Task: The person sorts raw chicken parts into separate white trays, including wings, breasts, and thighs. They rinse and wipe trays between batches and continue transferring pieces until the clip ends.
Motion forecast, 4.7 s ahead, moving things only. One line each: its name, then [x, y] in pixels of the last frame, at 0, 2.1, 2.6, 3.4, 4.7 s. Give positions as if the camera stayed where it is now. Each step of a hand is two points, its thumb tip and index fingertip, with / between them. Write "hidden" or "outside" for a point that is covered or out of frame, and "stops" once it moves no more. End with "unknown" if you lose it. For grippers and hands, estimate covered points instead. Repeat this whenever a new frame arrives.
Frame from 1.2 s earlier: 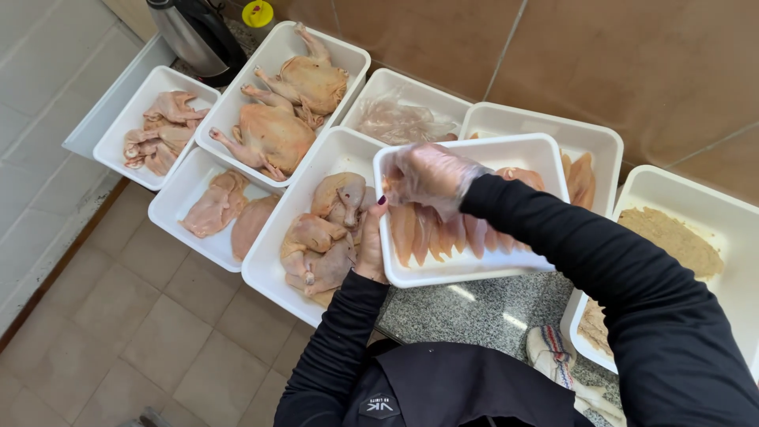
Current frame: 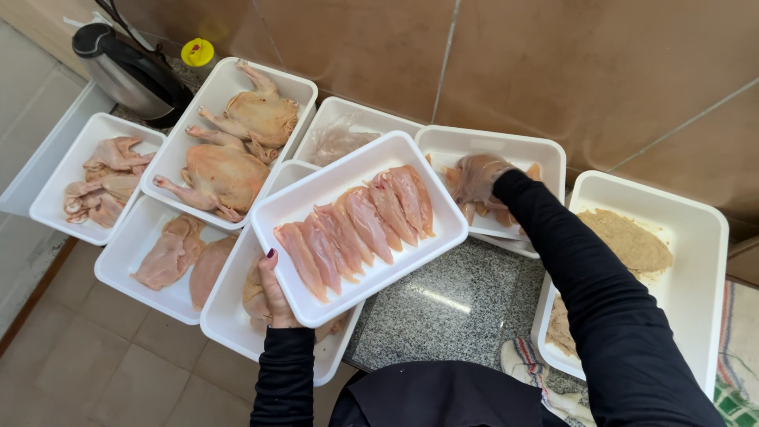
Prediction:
shallow white tray of chicken strips: [359, 228] [352, 232] [375, 227] [329, 250] [379, 218]
raw chicken strip: [299, 259] [293, 268] [314, 258] [273, 283] [320, 251]
raw chicken strip: hidden [467, 187] [423, 212] hidden hidden
raw chicken strip: hidden [429, 159] [429, 166] [429, 179] hidden
left hand: [274, 252]/[284, 241] [265, 267]/[283, 257] [292, 250]/[307, 235] [240, 279]/[258, 259] [301, 239]/[315, 221]
right hand: [461, 205]/[462, 187] [457, 186]/[468, 184] [422, 194]/[426, 193] [428, 180]/[435, 166] [454, 175]/[459, 160]

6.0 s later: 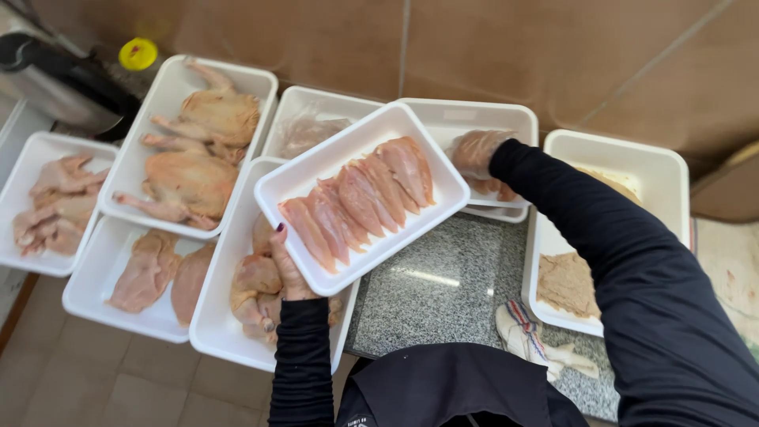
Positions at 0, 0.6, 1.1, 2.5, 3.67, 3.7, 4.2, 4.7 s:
shallow white tray of chicken strips: [362, 197] [383, 193] [384, 205] [375, 197] [353, 207] [356, 207] [368, 198] [377, 195]
raw chicken strip: [306, 232] [321, 229] [321, 234] [313, 237] [300, 243] [301, 243] [310, 234] [315, 233]
raw chicken strip: [472, 178] [403, 198] [356, 216] [347, 215] [334, 222] [336, 221] [346, 214] [349, 212]
raw chicken strip: [484, 176] [484, 176] [484, 176] [405, 176] hidden hidden hidden hidden
raw chicken strip: hidden hidden hidden hidden [492, 172] [491, 173] [493, 171] [487, 99]
left hand: [281, 226]/[294, 209] [299, 218]/[315, 200] [297, 235]/[320, 208] [290, 232]/[313, 199] [273, 236]/[288, 215] [276, 236]/[290, 215] [284, 229]/[298, 217] [293, 230]/[315, 199]
right hand: [458, 175]/[480, 190] [402, 183]/[399, 161] [399, 108]/[403, 101] [409, 150]/[401, 127] [490, 170]/[490, 182] [484, 168]/[490, 182] [505, 176]/[501, 166] [493, 94]/[501, 75]

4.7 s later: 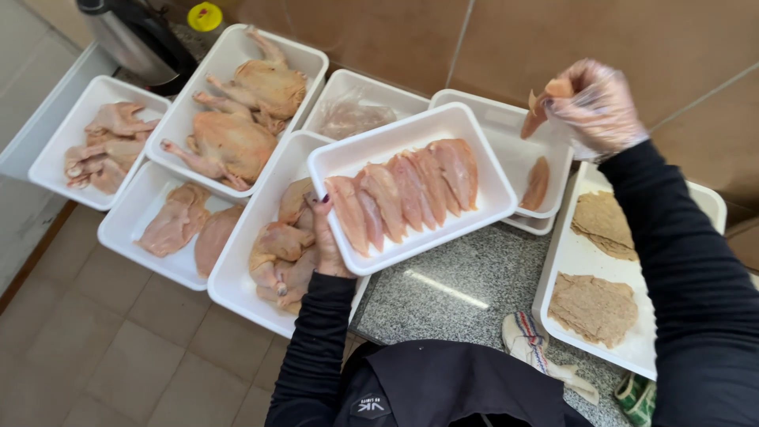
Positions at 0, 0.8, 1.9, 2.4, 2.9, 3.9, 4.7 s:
shallow white tray of chicken strips: [413, 187] [428, 194] [396, 196] [406, 188] [386, 197] [180, 227] [98, 146]
raw chicken strip: [383, 199] [407, 204] [384, 205] [385, 201] [359, 224] [121, 257] [57, 146]
raw chicken strip: [537, 113] [360, 215] [349, 215] [345, 223] [304, 263] [6, 298] outside
raw chicken strip: [536, 184] [536, 184] [512, 183] [492, 170] [385, 220] [62, 253] outside
left hand: [328, 205]/[351, 181] [347, 197]/[362, 178] [316, 206]/[330, 190] [320, 207]/[336, 184] [288, 237]/[309, 211] [23, 273]/[78, 248] outside/[9, 101]
right hand: [545, 109]/[556, 93] [392, 145]/[396, 114] [501, 186]/[499, 177] [480, 137]/[493, 128] [378, 192]/[399, 177] [160, 214]/[158, 191] [96, 127]/[108, 124]

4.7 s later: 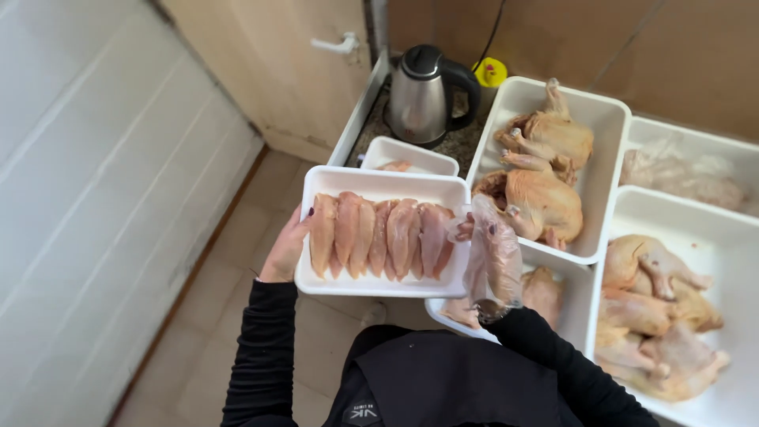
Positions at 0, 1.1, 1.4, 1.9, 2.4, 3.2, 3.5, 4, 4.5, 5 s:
shallow white tray of chicken strips: [383, 232] [383, 219] [388, 200] [388, 200] [388, 200] [388, 200] hidden hidden hidden hidden
raw chicken strip: [363, 237] [355, 213] hidden hidden hidden hidden hidden hidden hidden hidden
raw chicken strip: [323, 235] [310, 192] [342, 199] [421, 215] hidden hidden hidden hidden hidden hidden
raw chicken strip: [402, 235] [381, 213] hidden hidden hidden hidden hidden hidden hidden hidden
left hand: [317, 218]/[319, 198] [324, 176]/[314, 156] [365, 201]/[355, 164] outside outside outside outside outside outside outside
right hand: [476, 226]/[469, 220] [489, 231]/[473, 218] [559, 266]/[528, 234] outside outside outside outside outside outside outside

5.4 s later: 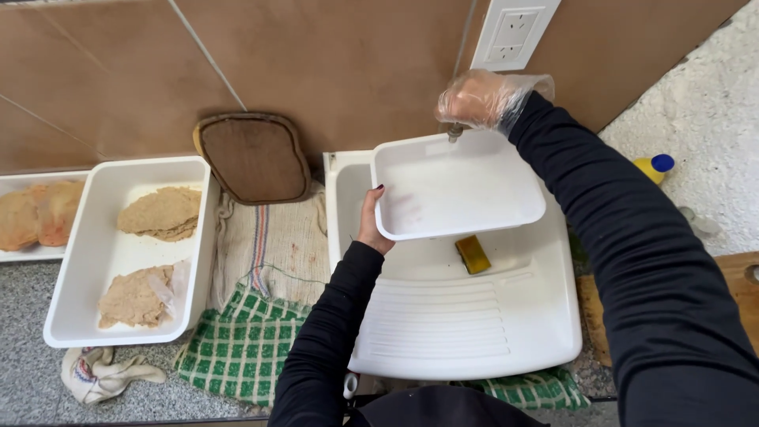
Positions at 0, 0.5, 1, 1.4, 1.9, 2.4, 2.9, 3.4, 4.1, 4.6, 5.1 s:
shallow white plastic tray: [458, 184] [482, 188] [436, 191] [466, 193] [454, 183] [433, 210] [404, 262] [395, 268] [377, 231] [325, 208] [334, 209]
white cloth with red and blue stripes: [104, 372] [104, 372] [104, 372] [104, 372] [104, 372] [104, 372] [104, 372] [104, 372] [104, 372] [104, 372] [156, 357]
left hand: [379, 190]/[398, 186] [405, 191]/[425, 187] [368, 202]/[376, 193] [393, 206]/[410, 199] [385, 204]/[395, 194] [398, 225]/[379, 199] [386, 299]/[413, 260] [385, 305]/[397, 266] [344, 234]/[337, 197] [270, 198]/[288, 189] [274, 192]/[295, 186]
right hand: [458, 108]/[461, 113] [462, 107]/[459, 113] [467, 122]/[473, 116] [483, 111]/[476, 117] [469, 112]/[473, 110] [461, 110]/[475, 105] [492, 239]/[501, 238] [447, 289]/[449, 284] [342, 313]/[348, 317] [158, 365]/[152, 348] [177, 365]/[193, 342]

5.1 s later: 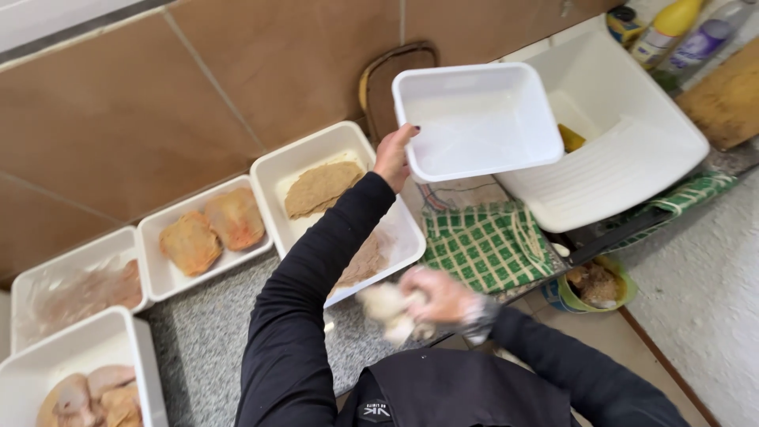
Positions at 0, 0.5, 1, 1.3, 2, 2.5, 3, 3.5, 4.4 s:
shallow white plastic tray: [477, 121] [529, 87] [581, 54] [559, 72] [599, 61] [607, 65] [587, 80] [577, 85] [581, 90]
white cloth with red and blue stripes: [394, 311] [544, 108] [572, 61] hidden hidden hidden [582, 130] [571, 133] [557, 63]
left hand: [418, 130]/[413, 132] [515, 92]/[478, 44] [578, 101]/[562, 55] [565, 115]/[562, 73] [602, 105]/[606, 59] [606, 111]/[614, 68] [577, 104]/[573, 65] [555, 102]/[533, 71] [564, 119]/[533, 89]
right hand: [410, 313]/[405, 293] [540, 117]/[549, 89] [533, 59]/[536, 50] [511, 98]/[514, 67] [547, 81]/[526, 73] [452, 123]/[451, 107] [532, 150]/[517, 124] [533, 153]/[516, 151] [539, 65]/[529, 59]

